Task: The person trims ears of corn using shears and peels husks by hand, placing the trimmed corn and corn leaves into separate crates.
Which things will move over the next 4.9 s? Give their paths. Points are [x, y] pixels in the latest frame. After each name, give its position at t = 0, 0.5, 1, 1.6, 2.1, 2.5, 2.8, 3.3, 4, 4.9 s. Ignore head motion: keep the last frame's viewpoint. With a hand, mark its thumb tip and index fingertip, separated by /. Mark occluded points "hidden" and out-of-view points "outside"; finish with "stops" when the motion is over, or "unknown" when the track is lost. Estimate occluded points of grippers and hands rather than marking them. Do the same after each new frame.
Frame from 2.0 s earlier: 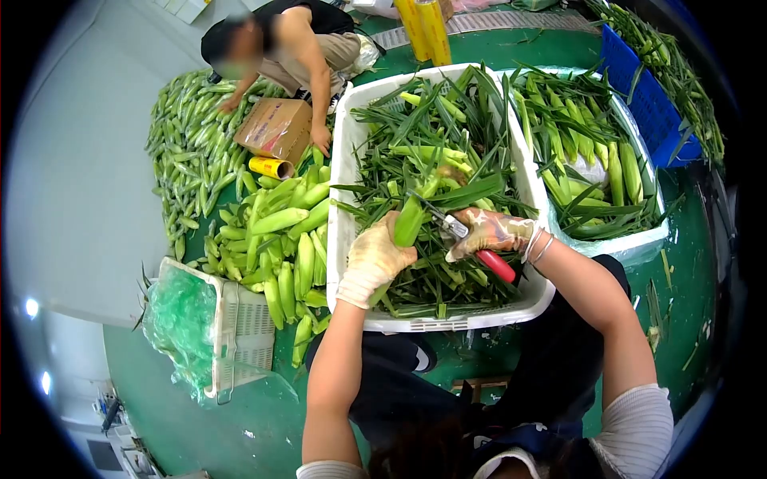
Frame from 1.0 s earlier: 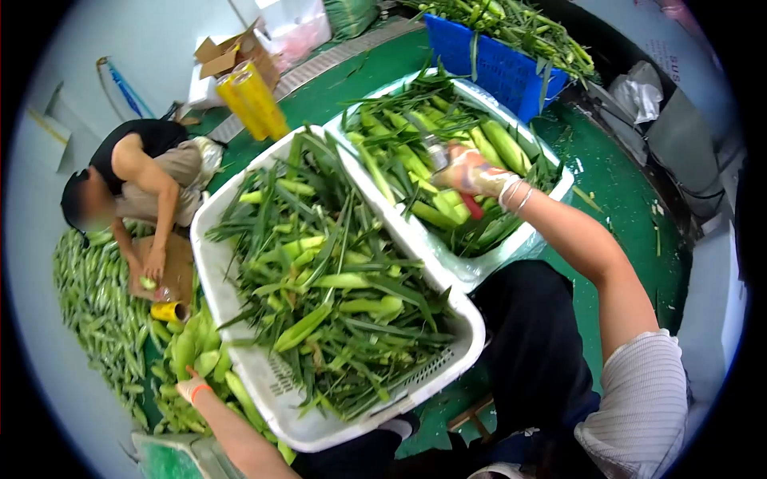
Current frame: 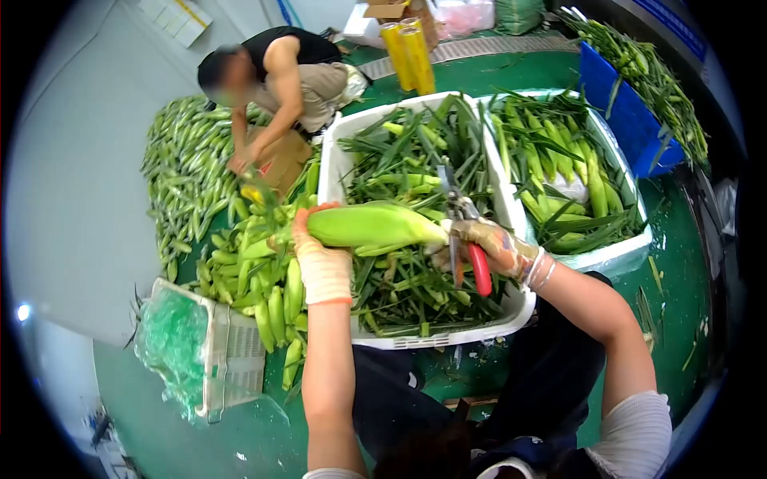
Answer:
red-handled shears: [464, 222] [407, 251] [430, 260] [428, 236] [436, 145] [582, 167] [590, 184] [519, 189] [403, 256] [424, 228]
green ear of corn: [366, 226] [355, 225] [344, 266] [358, 283] [319, 251] [266, 225] [293, 206] hidden hidden hidden
green ear of corn: hidden hidden hidden hidden hidden hidden hidden [485, 203] [328, 220] [354, 221]
left hand: [301, 209]/[322, 206] [300, 232]/[315, 229] [337, 239]/[342, 234] [380, 261]/[379, 250] [262, 235]/[288, 229] [271, 235]/[265, 240] [267, 221]/[276, 224] [429, 206]/[457, 215] [333, 210]/[323, 208] [340, 212]/[350, 208]
right hand: [454, 237]/[445, 237] [393, 265]/[415, 235] [420, 282]/[437, 248] [410, 253]/[421, 253] [406, 160]/[417, 155] [570, 174]/[580, 171] [595, 197]/[605, 189] [508, 209]/[506, 171] [380, 267]/[402, 244] [414, 244]/[420, 242]

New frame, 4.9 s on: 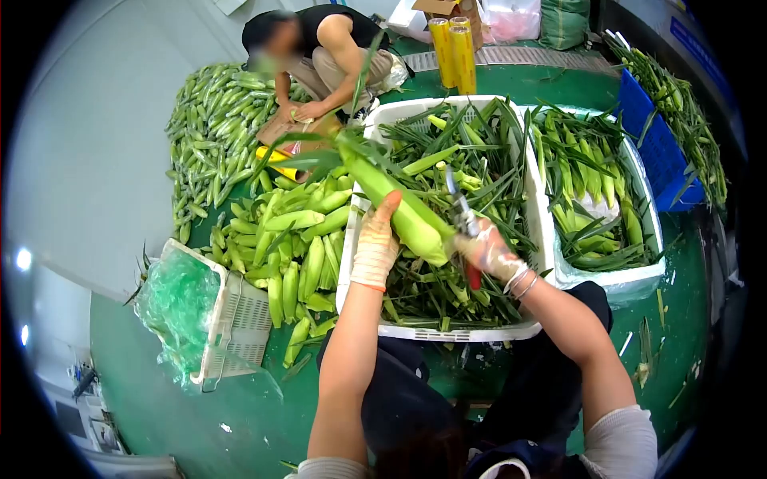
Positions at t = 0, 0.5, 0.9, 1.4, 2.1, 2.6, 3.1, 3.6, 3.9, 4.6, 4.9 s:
red-handled shears: [466, 223] [452, 249] [465, 244] [507, 218] [631, 212] [637, 171] [480, 217] [475, 240] [510, 215] [488, 231] [493, 222]
green ear of corn: [398, 206] [379, 231] [383, 260] [338, 241] [340, 181] hidden hidden hidden hidden hidden hidden
large leafy ear of corn: hidden hidden hidden hidden hidden [590, 129] [399, 165] [433, 206] [422, 207] [438, 185] [421, 207]
left hand: [390, 194]/[397, 192] [393, 234]/[381, 222] [393, 270]/[400, 252] [324, 216]/[345, 216] [320, 198]/[323, 204] [500, 199]/[494, 173] [365, 178]/[374, 176] [416, 236]/[406, 206] [405, 219]/[413, 186] [409, 197]/[400, 181] [359, 173]/[367, 180]
right hand: [454, 237]/[460, 236] [440, 270]/[460, 238] [450, 264]/[457, 266] [494, 233]/[501, 241] [632, 225]/[639, 223] [615, 196]/[615, 161] [470, 243]/[486, 197] [471, 258]/[483, 231] [493, 222]/[493, 225] [487, 244]/[496, 225] [479, 232]/[491, 213]

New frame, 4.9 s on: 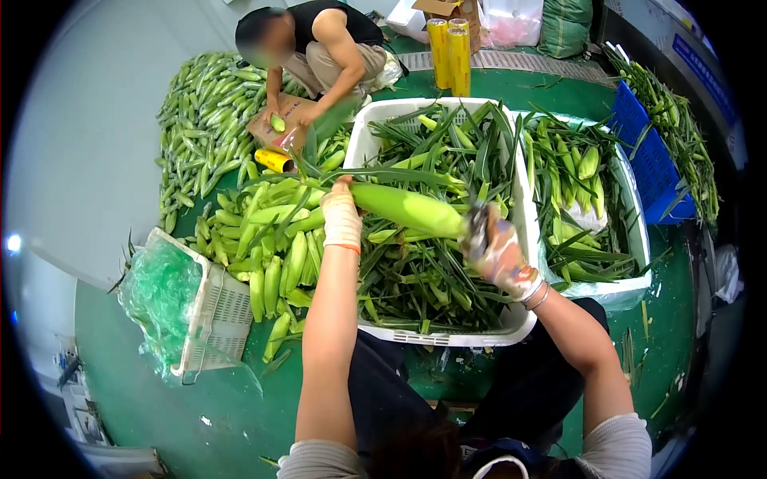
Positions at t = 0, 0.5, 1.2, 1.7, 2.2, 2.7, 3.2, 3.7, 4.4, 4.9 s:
red-handled shears: [477, 228] [555, 163] [446, 261] [474, 262] [474, 219] [491, 221] [501, 217] [505, 211] [494, 225] [512, 240]
large leafy ear of corn: [405, 208] [364, 213] [385, 240] [397, 278] [429, 233] [454, 234] [463, 232] [449, 232] [430, 242] [433, 240]
left hand: [344, 170]/[352, 178] [299, 193]/[314, 200] [401, 204]/[392, 197] [433, 267]/[430, 263] [449, 246]/[442, 225] [454, 251]/[450, 220] [455, 247]/[452, 215] [416, 207]/[422, 200] [369, 191]/[372, 183] [368, 195]/[371, 182]
right hand: [462, 237]/[476, 218] [514, 177]/[529, 157] [431, 286]/[444, 252] [469, 289]/[466, 269] [458, 229]/[457, 245] [470, 231]/[466, 232] [476, 231]/[478, 226] [472, 228]/[479, 210] [461, 244]/[470, 230] [488, 262]/[490, 243]

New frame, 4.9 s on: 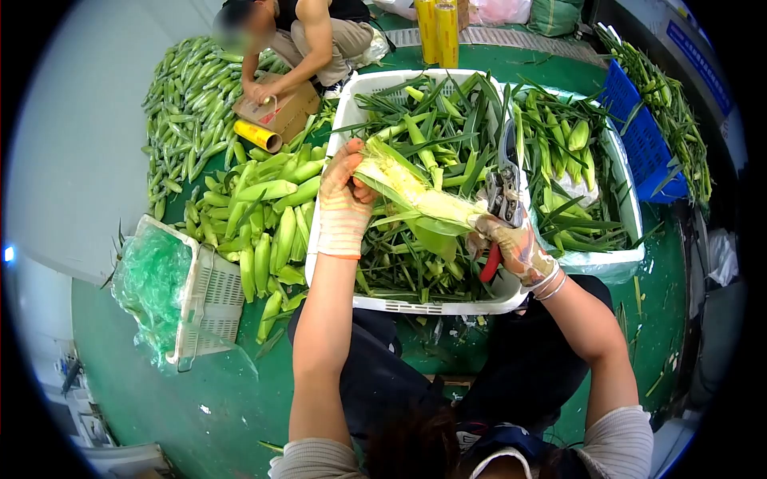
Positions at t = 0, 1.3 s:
red-handled shears: [503, 201] [610, 180]
large leafy ear of corn: [422, 201] [272, 134]
left hand: [354, 157]/[357, 145] [249, 128]/[245, 125]
right hand: [479, 223]/[481, 205] [599, 177]/[611, 176]

